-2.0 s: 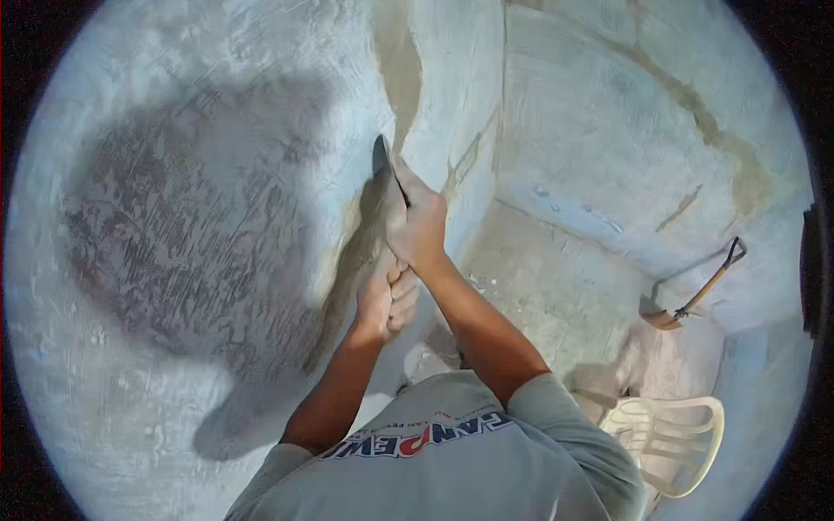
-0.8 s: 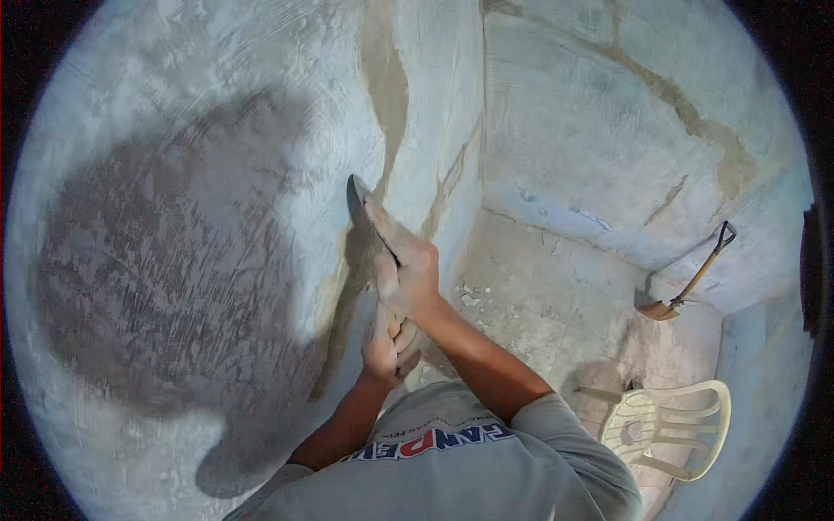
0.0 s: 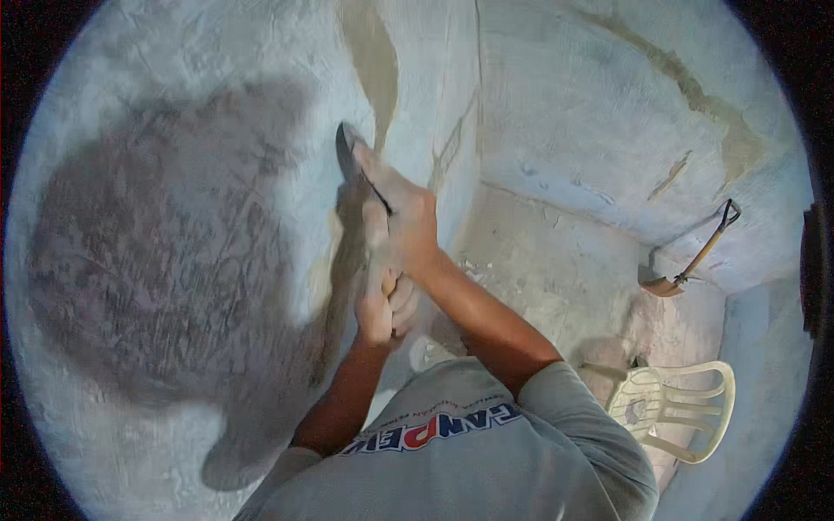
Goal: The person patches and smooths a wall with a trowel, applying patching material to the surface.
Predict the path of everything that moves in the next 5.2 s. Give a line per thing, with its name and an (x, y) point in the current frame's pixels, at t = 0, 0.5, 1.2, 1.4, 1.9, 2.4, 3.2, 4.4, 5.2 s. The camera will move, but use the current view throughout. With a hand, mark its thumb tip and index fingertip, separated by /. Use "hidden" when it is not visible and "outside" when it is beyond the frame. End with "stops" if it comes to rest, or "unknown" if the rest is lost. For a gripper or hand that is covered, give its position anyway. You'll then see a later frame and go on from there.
oval steel trowel with wooden handle: (371, 189) (376, 200) (373, 202) (369, 198) (368, 199) (360, 196) (368, 169) (370, 168) (360, 211)
left hand: (375, 253)/(398, 273) (378, 263)/(398, 278) (376, 265)/(399, 288) (378, 261)/(390, 290) (374, 258)/(392, 284) (369, 250)/(382, 283) (363, 233)/(387, 268) (374, 238)/(395, 270) (375, 274)/(400, 309)
right hand: (377, 204)/(362, 154) (386, 210)/(364, 158) (376, 214)/(361, 165) (374, 210)/(354, 158) (378, 205)/(362, 155) (361, 204)/(345, 147) (371, 177)/(350, 126) (374, 186)/(357, 131) (367, 227)/(338, 172)

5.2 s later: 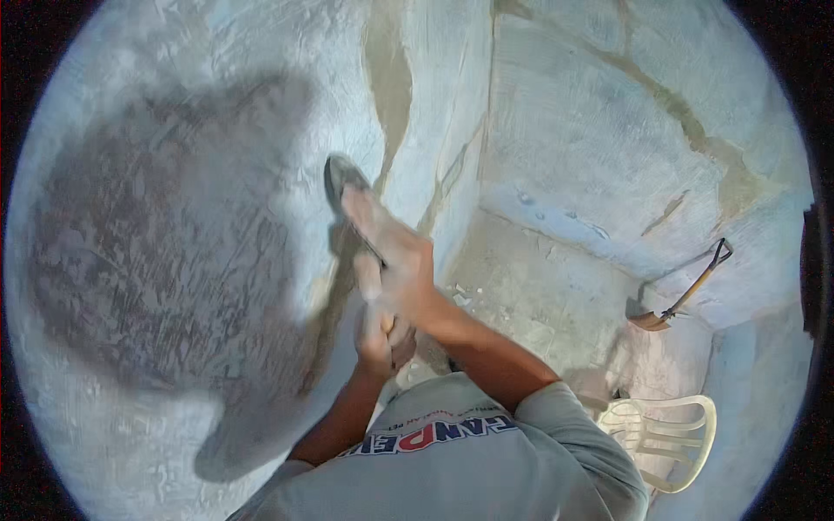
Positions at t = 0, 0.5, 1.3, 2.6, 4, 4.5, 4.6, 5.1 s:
oval steel trowel with wooden handle: (364, 234) (359, 222) (361, 204) (376, 217) (384, 204) (382, 205) (370, 240) (367, 246)
left hand: (372, 296)/(392, 331) (361, 286)/(383, 317) (361, 289)/(379, 316) (382, 297)/(401, 329) (377, 285)/(403, 299) (381, 279)/(393, 318) (377, 315)/(395, 343) (367, 313)/(385, 342)
right hand: (369, 251)/(347, 197) (352, 239)/(342, 185) (345, 213)/(353, 162) (372, 227)/(365, 187) (375, 210)/(368, 176) (375, 208)/(373, 171) (369, 247)/(360, 209) (365, 249)/(359, 213)

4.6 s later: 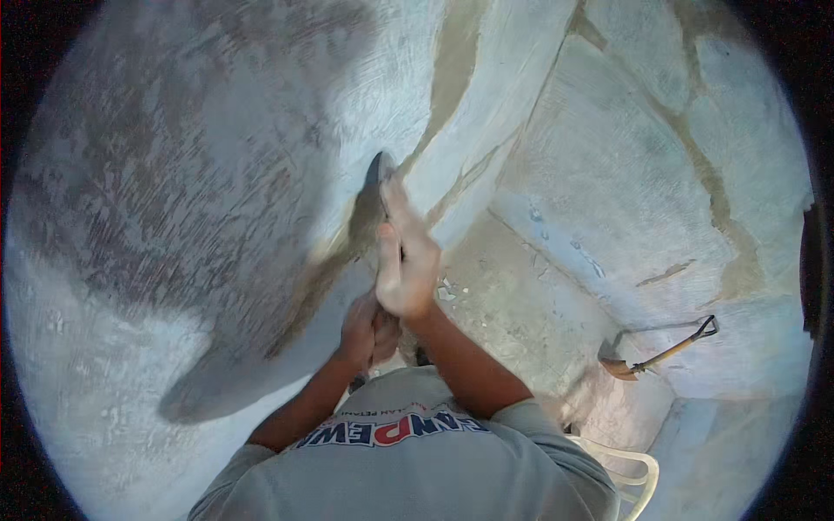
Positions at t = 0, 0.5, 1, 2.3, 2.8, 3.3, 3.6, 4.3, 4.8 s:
oval steel trowel with wooden handle: (387, 216) (381, 221) (412, 193) (391, 220) (404, 210) (385, 235) (381, 231) (390, 225) (370, 243)
left hand: (370, 291)/(380, 325) (361, 287)/(370, 320) (381, 261)/(385, 298) (363, 267)/(365, 299) (372, 264)/(381, 293) (363, 290)/(368, 320) (353, 287)/(375, 311) (365, 279)/(373, 306) (354, 297)/(367, 320)
right hand: (386, 224)/(388, 183) (380, 224)/(385, 186) (406, 192)/(414, 157) (395, 214)/(399, 186) (406, 207)/(411, 179) (383, 228)/(387, 198) (388, 226)/(392, 198) (388, 216)/(391, 188) (371, 237)/(377, 206)

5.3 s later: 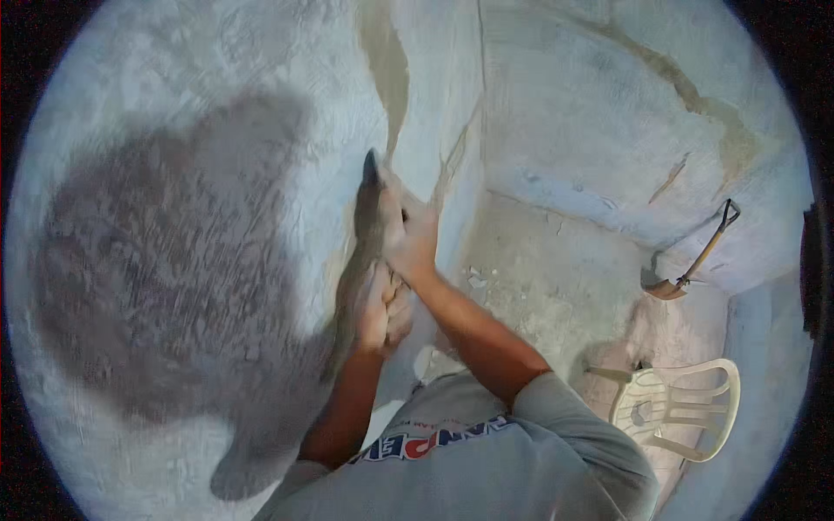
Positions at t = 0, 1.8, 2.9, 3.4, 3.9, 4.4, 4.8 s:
oval steel trowel with wooden handle: (387, 208) (373, 225) (401, 239) (459, 200) (451, 162) (440, 136) (413, 143)
left hand: (380, 259)/(399, 284) (402, 280)/(424, 303) (408, 277)/(413, 259) (473, 239)/(462, 216) (440, 161)/(421, 166) (482, 114)/(414, 142) (425, 128)/(389, 147)
right hand: (387, 196)/(384, 173) (379, 234)/(354, 185) (419, 289)/(405, 245) (492, 261)/(500, 265) (519, 155)/(498, 146) (496, 124)/(475, 123) (460, 124)/(437, 130)

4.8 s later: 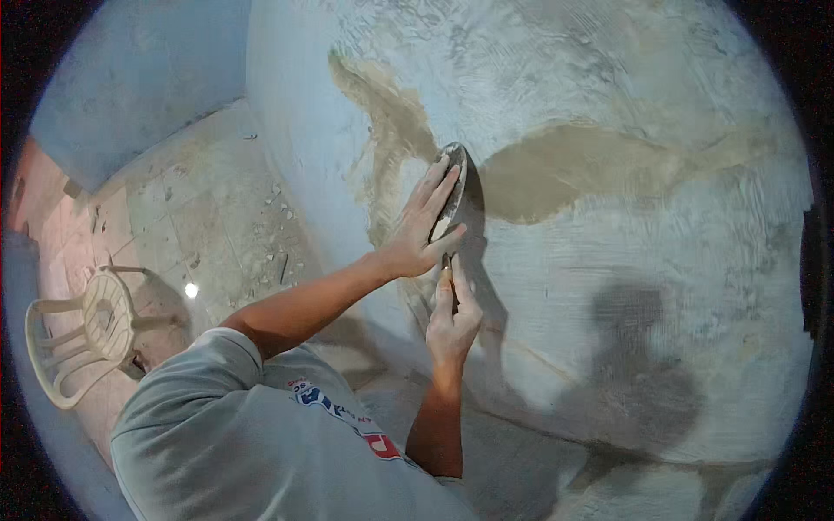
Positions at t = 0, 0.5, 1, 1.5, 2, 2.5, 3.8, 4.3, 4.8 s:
oval steel trowel with wooden handle: (450, 208) (440, 204) (428, 183) (436, 197) (423, 176) (433, 195) (435, 200) (436, 211) (426, 190)
left hand: (459, 235)/(455, 168) (438, 237)/(439, 164) (434, 217)/(431, 145) (431, 222)/(433, 149) (429, 207)/(427, 135) (430, 219)/(431, 149) (436, 227)/(434, 156) (435, 235)/(440, 165) (428, 218)/(431, 146)
right hand: (444, 284)/(453, 263) (441, 285)/(448, 261) (432, 266)/(441, 244) (437, 269)/(445, 244) (433, 254)/(444, 231) (439, 263)/(449, 243) (438, 275)/(448, 254) (441, 281)/(453, 261) (429, 267)/(440, 247)

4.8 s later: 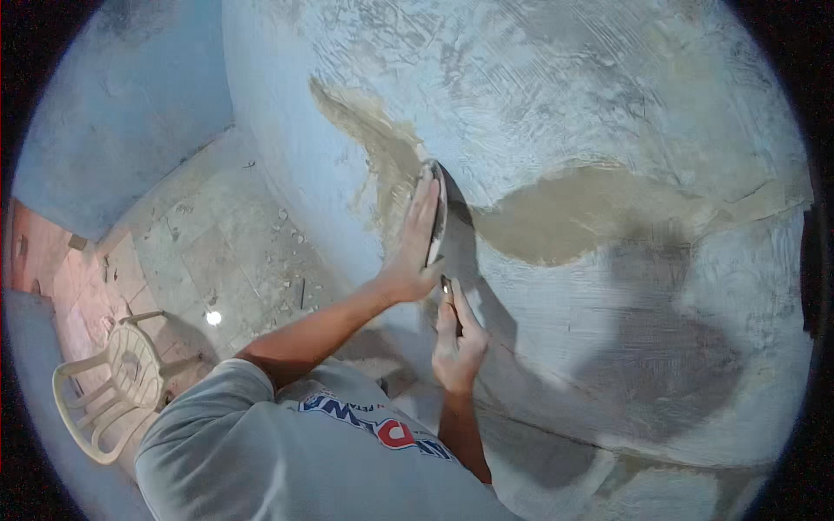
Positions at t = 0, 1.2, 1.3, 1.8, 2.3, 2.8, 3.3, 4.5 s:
oval steel trowel with wooden handle: (437, 228) (433, 230) (423, 211) (435, 228) (445, 238) (428, 203) (416, 195) (433, 222)
left hand: (442, 256)/(436, 181) (431, 251)/(426, 175) (427, 242)/(422, 167) (436, 261)/(434, 185) (437, 251)/(434, 180) (428, 234)/(432, 161) (413, 229)/(419, 155) (431, 254)/(438, 182)
right hand: (449, 307)/(458, 284) (439, 302)/(450, 277) (434, 291)/(445, 267) (441, 308)/(452, 283) (445, 300)/(453, 276) (439, 287)/(448, 261) (420, 282)/(433, 253) (430, 305)/(437, 278)

